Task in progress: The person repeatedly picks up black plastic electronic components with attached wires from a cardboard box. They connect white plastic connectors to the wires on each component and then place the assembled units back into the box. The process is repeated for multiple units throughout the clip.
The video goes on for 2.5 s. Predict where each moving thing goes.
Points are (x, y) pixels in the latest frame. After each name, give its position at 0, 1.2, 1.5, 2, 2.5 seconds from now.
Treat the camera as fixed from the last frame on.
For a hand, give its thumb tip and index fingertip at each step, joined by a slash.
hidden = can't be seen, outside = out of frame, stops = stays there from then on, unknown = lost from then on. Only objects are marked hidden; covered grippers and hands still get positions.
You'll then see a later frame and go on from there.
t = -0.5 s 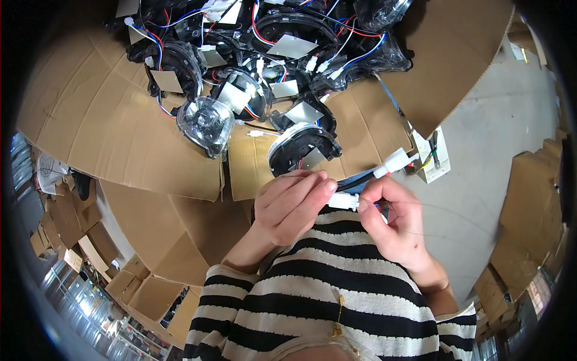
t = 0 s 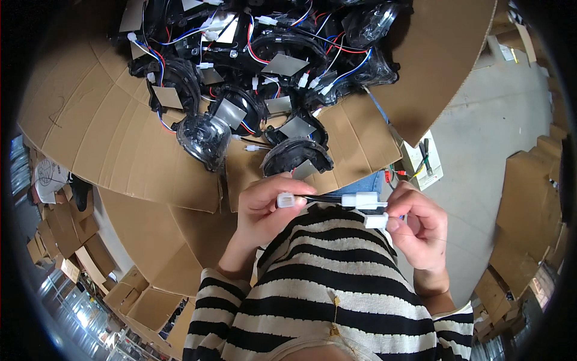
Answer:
black plastic lamp unit with wires: (297, 159) (263, 166) (261, 193) (158, 212) (163, 224)
white connector on test lead: (376, 221) (370, 228) (395, 223) (371, 226) (352, 231)
left hand: (301, 201)/(309, 190) (308, 230)/(316, 224) (161, 274)/(156, 265) (153, 223)/(153, 221) (258, 139)/(264, 141)
right hand: (386, 224)/(388, 221) (383, 229)/(386, 227) (400, 225)/(402, 221) (381, 227)/(382, 223) (362, 229)/(363, 226)

